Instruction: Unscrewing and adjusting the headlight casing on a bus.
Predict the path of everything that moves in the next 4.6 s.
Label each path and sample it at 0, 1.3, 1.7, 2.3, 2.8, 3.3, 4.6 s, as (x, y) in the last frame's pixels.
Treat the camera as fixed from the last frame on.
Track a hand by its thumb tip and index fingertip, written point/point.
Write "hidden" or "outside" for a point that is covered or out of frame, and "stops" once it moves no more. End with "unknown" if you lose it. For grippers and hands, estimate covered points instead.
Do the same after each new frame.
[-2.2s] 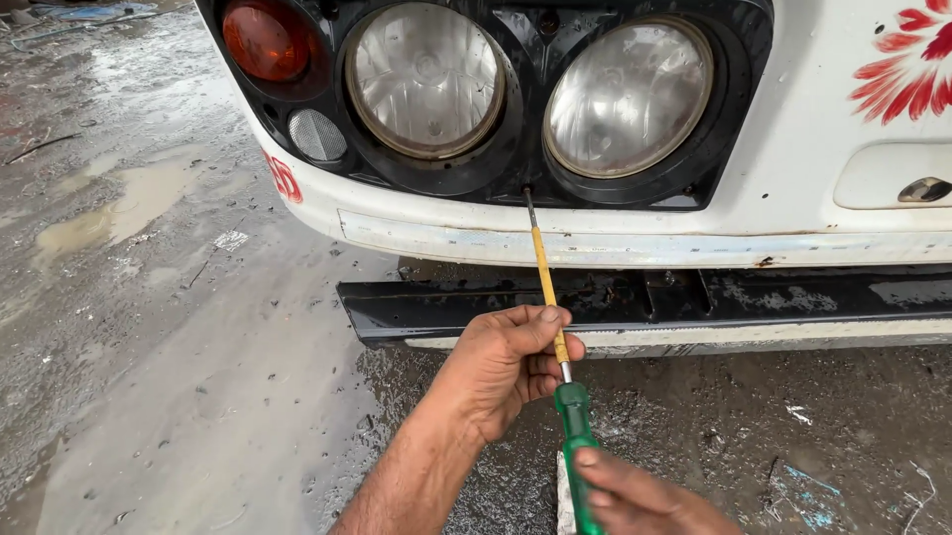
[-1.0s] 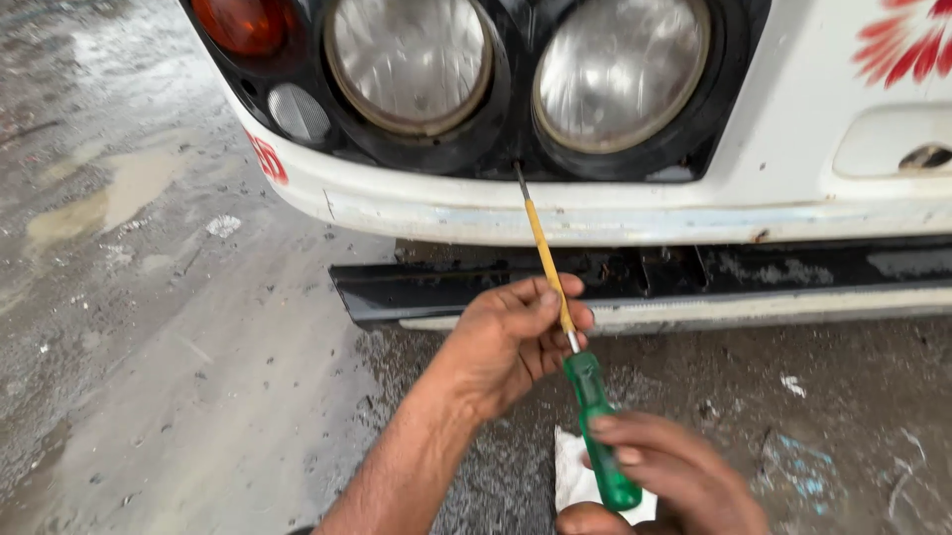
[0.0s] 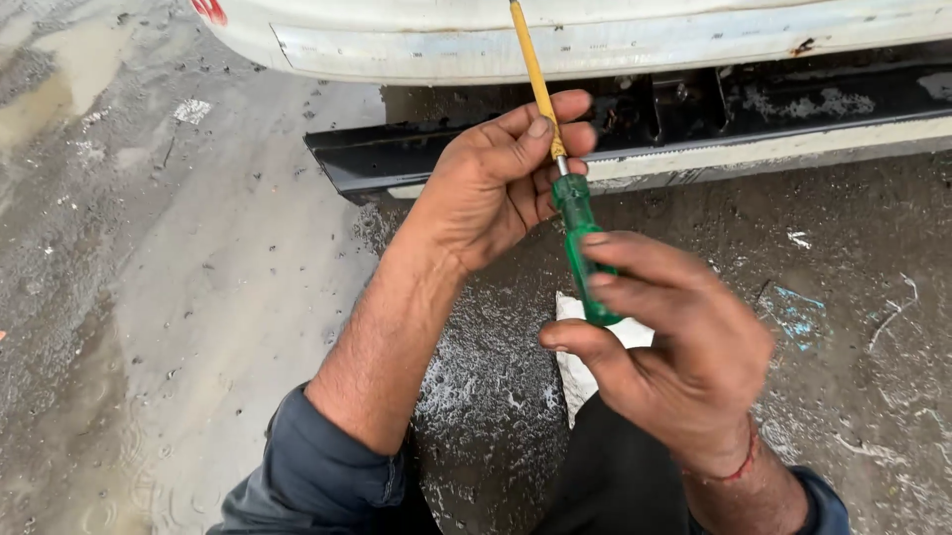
left hand: (556, 119)/(581, 104) (559, 106)/(574, 118) (554, 122)/(567, 125) (558, 109)/(575, 114) (555, 100)/(569, 112) (558, 110)/(572, 117) (547, 127)/(572, 113)
right hand: (551, 329)/(598, 283) (582, 332)/(588, 314) (576, 345)/(598, 311) (582, 340)/(591, 324) (585, 339)/(607, 313) (587, 341)/(598, 320) (565, 343)/(622, 322)

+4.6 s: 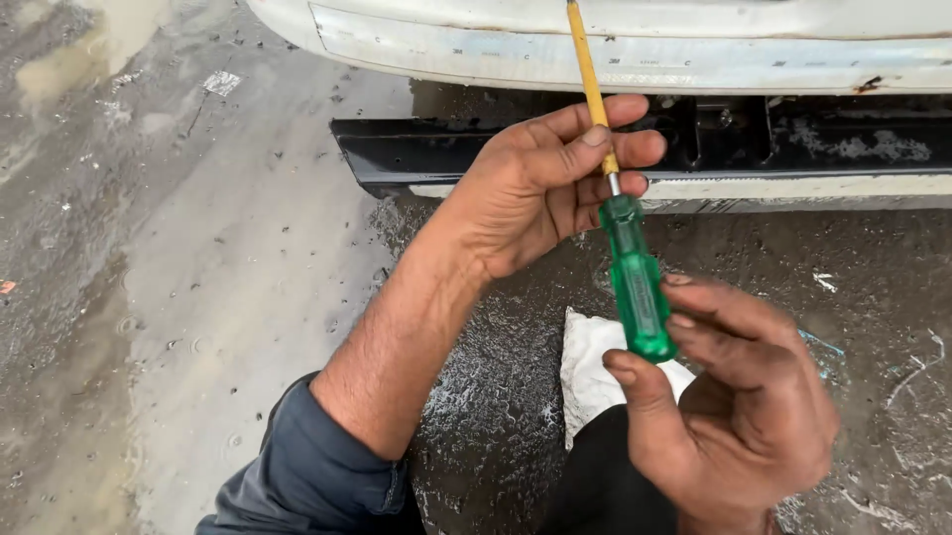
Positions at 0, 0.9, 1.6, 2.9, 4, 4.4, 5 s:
green-handled screwdriver with yellow shaft: (610, 163) (619, 149) (610, 281) (585, 258) (579, 263) (582, 266) (609, 155)
left hand: (613, 124)/(637, 112) (617, 84)/(620, 119) (623, 243)/(625, 245) (592, 269)/(597, 275) (581, 274)/(596, 270) (589, 273)/(603, 272) (618, 118)/(642, 118)
right hand: (609, 350)/(672, 335) (632, 341)/(659, 318) (746, 286)/(751, 260) (684, 44)/(675, 24) outside outside (637, 277)/(640, 235)

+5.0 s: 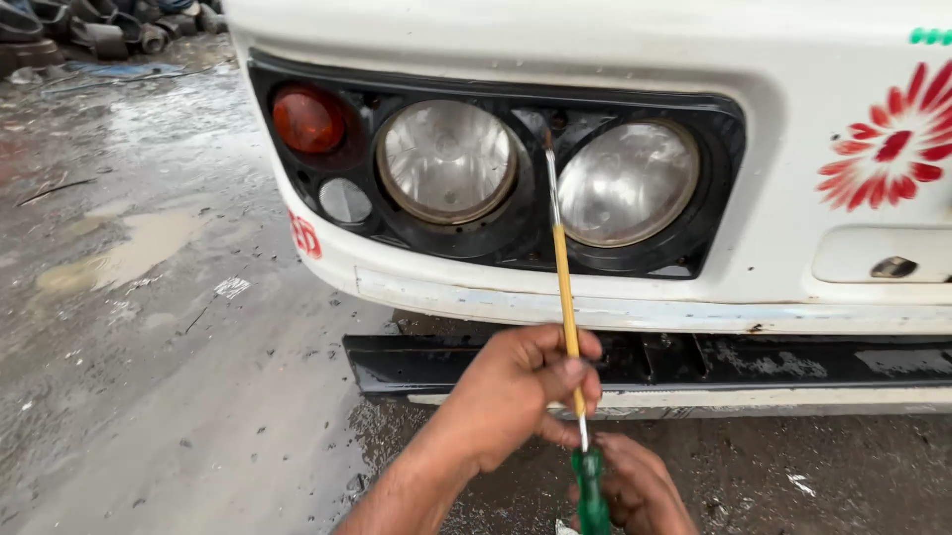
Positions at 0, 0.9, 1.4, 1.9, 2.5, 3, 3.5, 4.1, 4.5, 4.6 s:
green-handled screwdriver with yellow shaft: (576, 379) (542, 437) (478, 504) outside (483, 512) (513, 479) (504, 481) (479, 448) (455, 396) (443, 370)
small rusty screw: (547, 140) hidden hidden hidden hidden (583, 333) (564, 327) (507, 279) (458, 204) (414, 164)
left hand: (579, 364)/(595, 362) (552, 433)/(566, 425) (486, 512)/(500, 507) outside outside/(489, 529) (505, 494)/(520, 495) (499, 497)/(515, 492) (482, 463)/(494, 448) (459, 409)/(474, 390) (447, 378)/(462, 355)
right hand: (610, 483)/(609, 442) (676, 491)/(673, 461) (543, 532)/(543, 521) outside (529, 457)/(524, 450) (591, 334)/(578, 332) (576, 327)/(558, 327) (510, 314)/(491, 307) (501, 437)/(498, 400) (484, 486)/(491, 435)

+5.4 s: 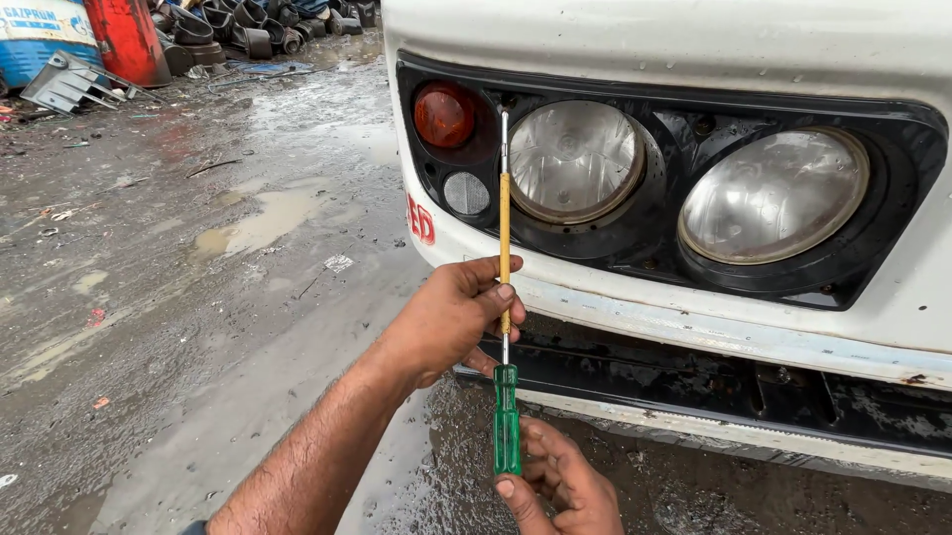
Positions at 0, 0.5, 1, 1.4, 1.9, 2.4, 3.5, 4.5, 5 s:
green-handled screwdriver with yellow shaft: (506, 305) (479, 350) (456, 515) (453, 522) (485, 515) (485, 488) outside (478, 514) (462, 350)
small rusty screw: hidden hidden hidden hidden hidden hidden (526, 350) (502, 322) (498, 153)
left hand: (512, 290)/(518, 264) (483, 340)/(492, 313) (460, 511)/(462, 489) (460, 531)/outside (486, 533)/(486, 510) (488, 477)/(482, 446) outside (468, 519)/(476, 509) (464, 322)/(483, 340)
right hand: (508, 473)/(529, 420) (540, 491)/(542, 444) outside outside outside outside (543, 348)/(534, 342) (507, 321)/(500, 316) (506, 160)/(498, 163)

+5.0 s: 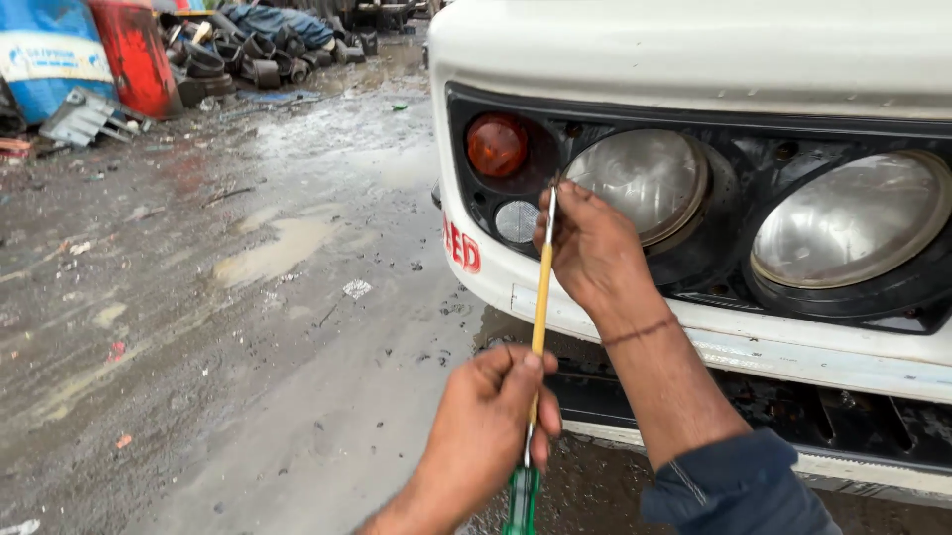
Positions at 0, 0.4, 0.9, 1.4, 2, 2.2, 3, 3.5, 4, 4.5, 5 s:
green-handled screwdriver with yellow shaft: (534, 386) (526, 310) (537, 290) (536, 287) (546, 287) (556, 289) (599, 323) (601, 264) (594, 260) (601, 267) (627, 260)
small rusty screw: (555, 180) (563, 138) (553, 136) (552, 133) (551, 146) (550, 152) (576, 165) (580, 150) (574, 151) (569, 150) (577, 147)
left hand: (536, 357)/(554, 374) (531, 271)/(556, 290) (544, 245)/(568, 266) (544, 242)/(568, 261) (547, 248)/(567, 259) (558, 240)/(576, 251) (551, 251)/(574, 233) (610, 265)/(584, 237) (594, 243)/(588, 219) (627, 264)/(611, 212) (623, 234)/(603, 225)
right hand: (564, 186)/(554, 189) (568, 162)/(561, 145) (564, 155)/(556, 148) (565, 152)/(557, 140) (634, 445)/(601, 371) outside/(518, 488) (528, 468)/(563, 429) (562, 456)/(613, 397) (569, 414)/(638, 357) (587, 425)/(613, 358) (607, 440)/(608, 372)

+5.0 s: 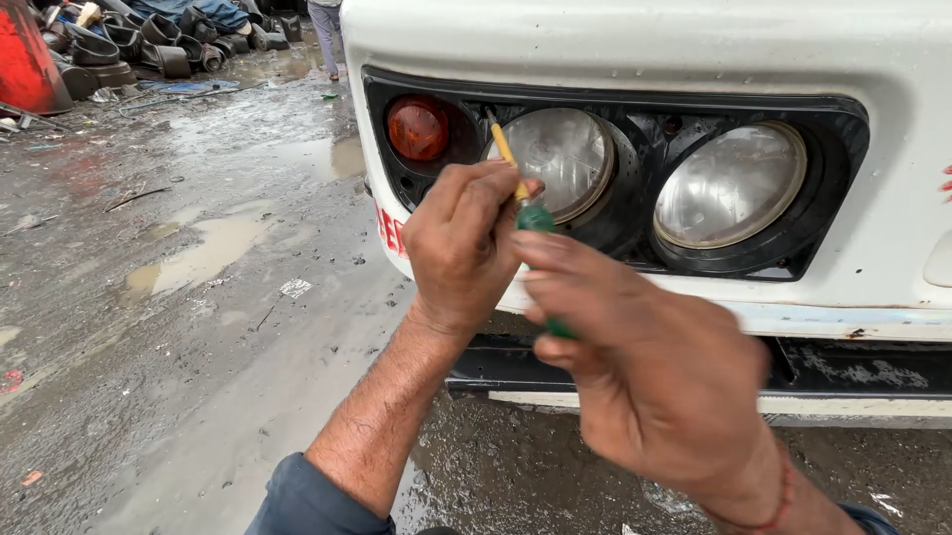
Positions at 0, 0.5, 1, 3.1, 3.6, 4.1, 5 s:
green-handled screwdriver with yellow shaft: (525, 201) (519, 201) (528, 220) hidden hidden hidden (798, 321)
small dark screw: hidden hidden hidden (712, 214) (710, 216) (704, 220) (686, 122)
left hand: (529, 184)/(507, 175) (507, 225)/(511, 166) (553, 257)/(548, 215) unknown
right hand: (512, 361)/(506, 296) (505, 346)/(551, 270) (533, 346)/(528, 293) (726, 232)/(713, 206) (725, 225)/(717, 215) (725, 228)/(720, 222) (712, 139)/(694, 120)

